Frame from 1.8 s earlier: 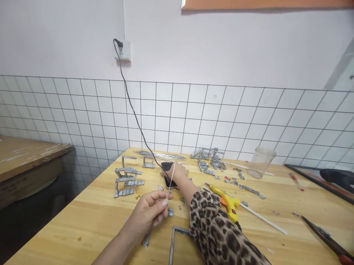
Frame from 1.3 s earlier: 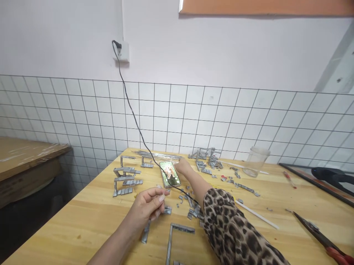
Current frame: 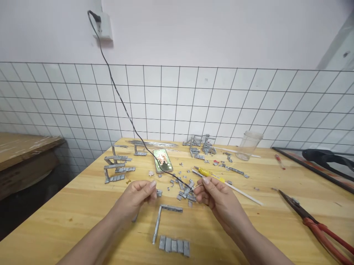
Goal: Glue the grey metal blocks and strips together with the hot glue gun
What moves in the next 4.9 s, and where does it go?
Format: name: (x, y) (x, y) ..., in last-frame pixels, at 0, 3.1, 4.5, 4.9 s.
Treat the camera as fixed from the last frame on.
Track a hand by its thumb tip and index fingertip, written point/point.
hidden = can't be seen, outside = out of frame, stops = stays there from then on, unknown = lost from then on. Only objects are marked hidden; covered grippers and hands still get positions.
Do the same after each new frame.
red-handled long-nose pliers: (308, 219) (277, 180) (183, 208) (184, 210)
short thin white stick: (154, 185) (165, 191) (165, 194) (164, 197)
long thin white stick: (200, 175) (172, 167) (171, 184) (173, 185)
left hand: (157, 183)/(156, 199) (162, 196)/(165, 197) (164, 200)/(165, 206) (164, 199)/(164, 208)
right hand: (202, 178)/(198, 185) (300, 212)/(282, 177) (200, 241)/(182, 209) (193, 236)/(181, 217)

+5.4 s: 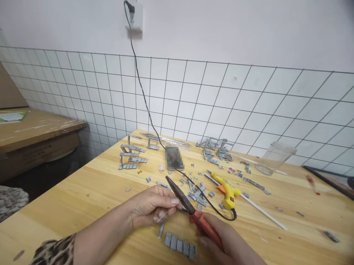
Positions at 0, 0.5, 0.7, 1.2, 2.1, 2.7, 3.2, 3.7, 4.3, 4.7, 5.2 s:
short thin white stick: (173, 208) (176, 204) (178, 206) (179, 205) (170, 214) stops
long thin white stick: (189, 185) (192, 188) (208, 174) (194, 189) (193, 191) (193, 192) (192, 191) (193, 192) (194, 189) (192, 189) hidden
right hand: (199, 239)/(192, 228) (198, 230)/(195, 228) (199, 236)/(193, 227) (200, 239)/(194, 233) (198, 241)/(192, 234) (198, 238)/(196, 236) (197, 239)/(197, 239) (196, 239)/(193, 232) (198, 242)/(194, 233) (198, 241)/(195, 232) (199, 238)/(199, 238)

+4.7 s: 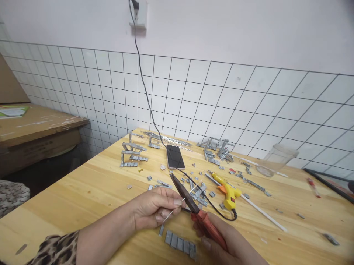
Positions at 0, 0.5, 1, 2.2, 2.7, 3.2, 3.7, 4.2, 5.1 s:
left hand: (183, 206)/(183, 208) (183, 205)/(184, 207) (184, 205)/(185, 207) (183, 208)/(184, 210) (183, 207)/(184, 210) (182, 207)/(183, 209) (183, 207)/(184, 211) (183, 210)/(184, 212) (182, 197)/(184, 206)
right hand: (199, 240)/(195, 231) (199, 237)/(199, 237) (199, 237)/(194, 230) (201, 242)/(196, 238) (198, 244)/(193, 236) (198, 246)/(195, 236) (198, 241)/(194, 232) (197, 241)/(194, 234) (199, 233)/(195, 230)

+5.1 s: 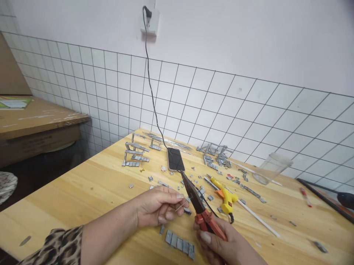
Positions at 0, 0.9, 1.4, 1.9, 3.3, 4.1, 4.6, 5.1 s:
red-handled long-nose pliers: (202, 214) (199, 218) (199, 218) (198, 215) (198, 211) (200, 207) (206, 219) (205, 231)
short thin white stick: (179, 208) (175, 213) hidden hidden hidden hidden (189, 200) (191, 200)
long thin white stick: hidden hidden hidden hidden hidden (213, 171) (201, 190) (198, 199)
left hand: (185, 198)/(186, 207) (189, 202)/(190, 216) (192, 208)/(183, 226) (189, 204)/(179, 223) (189, 202)/(177, 220) (193, 203)/(184, 219) (200, 192)/(197, 200) (203, 193)/(206, 198)
right hand: (200, 232)/(195, 230) (196, 234)/(198, 232) (196, 233)/(197, 232) (197, 229)/(197, 229) (198, 225)/(195, 224) (201, 217)/(198, 218) (205, 225)/(210, 235) (206, 250)/(211, 250)

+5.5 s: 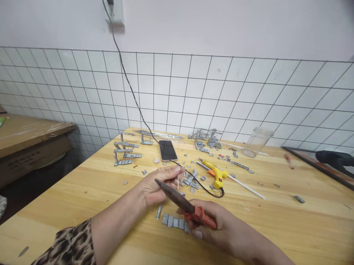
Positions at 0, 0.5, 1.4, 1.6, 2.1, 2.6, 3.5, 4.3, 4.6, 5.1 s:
red-handled long-nose pliers: (194, 212) (202, 182) (201, 188) (200, 187) (201, 190) (201, 191) (203, 189) (207, 197) (207, 201) (206, 201)
short thin white stick: (178, 180) (186, 186) (187, 186) (186, 187) (186, 187) (186, 181) (184, 187) (182, 198) (183, 204) (183, 206)
long thin white stick: (181, 173) (183, 173) (185, 173) (184, 166) (184, 167) (186, 169) (184, 167) (187, 183) (193, 181) (194, 181)
left hand: (183, 171)/(182, 172) (192, 179)/(189, 187) (193, 183)/(190, 184) (192, 183)/(190, 183) (191, 182)/(190, 185) (192, 186)/(194, 183) (191, 183)/(190, 183) (190, 193)/(189, 192) (193, 199)/(191, 198) (194, 201)/(192, 201)
right hand: (191, 232)/(188, 224) (190, 197)/(192, 191) (188, 204)/(188, 188) (187, 207)/(188, 187) (187, 207)/(188, 189) (188, 204)/(189, 185) (192, 202)/(191, 186) (221, 215)/(210, 214) (216, 215)/(215, 220) (215, 217)/(217, 223)

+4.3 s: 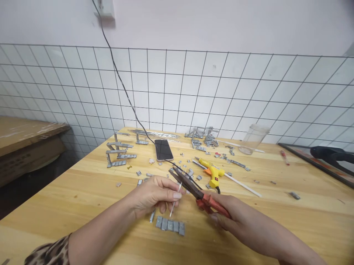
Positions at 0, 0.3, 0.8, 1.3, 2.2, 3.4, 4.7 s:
red-handled long-nose pliers: (202, 198) (202, 202) (201, 203) (200, 203) (197, 202) (191, 189) (192, 191)
short thin white stick: (175, 200) (177, 207) (176, 209) (176, 209) (176, 204) (176, 193) hidden
long thin white stick: (181, 185) (187, 182) (188, 182) (187, 183) (188, 180) hidden hidden
left hand: (183, 195)/(184, 194) (186, 201)/(186, 200) (188, 204)/(186, 203) (187, 204)/(185, 204) (185, 201)/(183, 201) (183, 187)/(180, 194) (179, 187)/(177, 190)
right hand: (216, 217)/(205, 217) (211, 216)/(210, 222) (211, 219)/(212, 225) (211, 221)/(211, 224) (204, 222)/(210, 224) (194, 196)/(194, 200) (188, 202)/(188, 203)

